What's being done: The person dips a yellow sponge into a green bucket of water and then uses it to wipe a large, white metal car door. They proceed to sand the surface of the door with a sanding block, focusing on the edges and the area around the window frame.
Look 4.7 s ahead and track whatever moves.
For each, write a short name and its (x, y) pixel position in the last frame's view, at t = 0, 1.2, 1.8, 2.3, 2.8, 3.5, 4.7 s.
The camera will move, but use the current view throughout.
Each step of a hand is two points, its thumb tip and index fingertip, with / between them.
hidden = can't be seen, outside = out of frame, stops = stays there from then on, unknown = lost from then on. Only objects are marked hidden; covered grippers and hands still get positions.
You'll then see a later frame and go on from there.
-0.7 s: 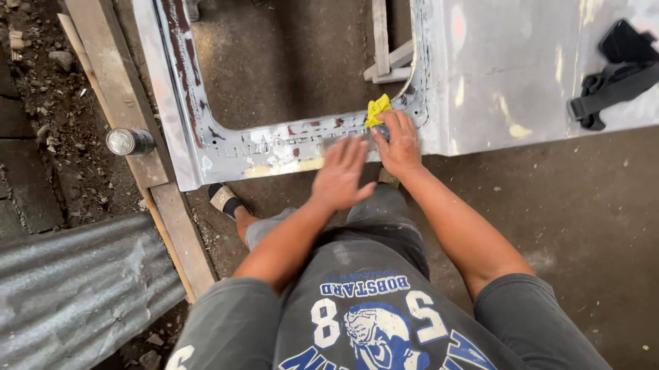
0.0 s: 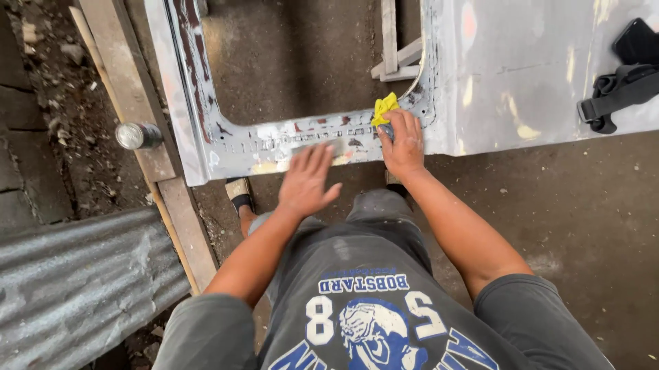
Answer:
yellow sponge with blue-gray pad: (385, 111) (385, 114) (385, 113) (387, 113) (385, 111) (392, 111) (414, 115)
gray sanding block: (317, 150) (324, 152) (356, 145) (357, 145) (346, 142) (304, 150) (342, 145)
left hand: (339, 186)/(326, 146) (351, 195)/(339, 150) (379, 196)/(373, 147) (382, 192)/(376, 146) (377, 188)/(368, 141) (328, 187)/(318, 149) (356, 190)/(357, 146)
right hand: (381, 131)/(386, 117) (380, 133)/(385, 120) (381, 133)/(386, 119) (382, 132)/(387, 119) (380, 131)/(385, 117) (391, 133)/(395, 113) (415, 125)/(425, 109)

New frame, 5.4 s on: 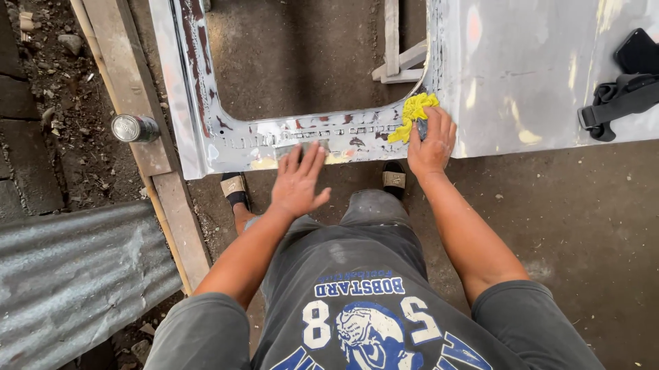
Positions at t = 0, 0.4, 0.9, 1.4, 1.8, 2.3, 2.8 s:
yellow sponge with blue-gray pad: (416, 113) (420, 110) (326, 117) (387, 118) (429, 108) stops
gray sanding block: (301, 150) (320, 146) (262, 159) (321, 149) (346, 144) (363, 142) (354, 141)
left hand: (325, 191)/(320, 150) (339, 187)/(338, 144) (296, 189)/(276, 154) (344, 192)/(339, 149) (355, 185)/(363, 144) (380, 181)/(381, 140) (372, 182)/(371, 144)
right hand: (414, 126)/(425, 108) (408, 128)/(428, 105) (317, 142)/(317, 121) (395, 139)/(394, 115) (424, 125)/(434, 103) (431, 124)/(437, 102) (429, 122)/(436, 101)

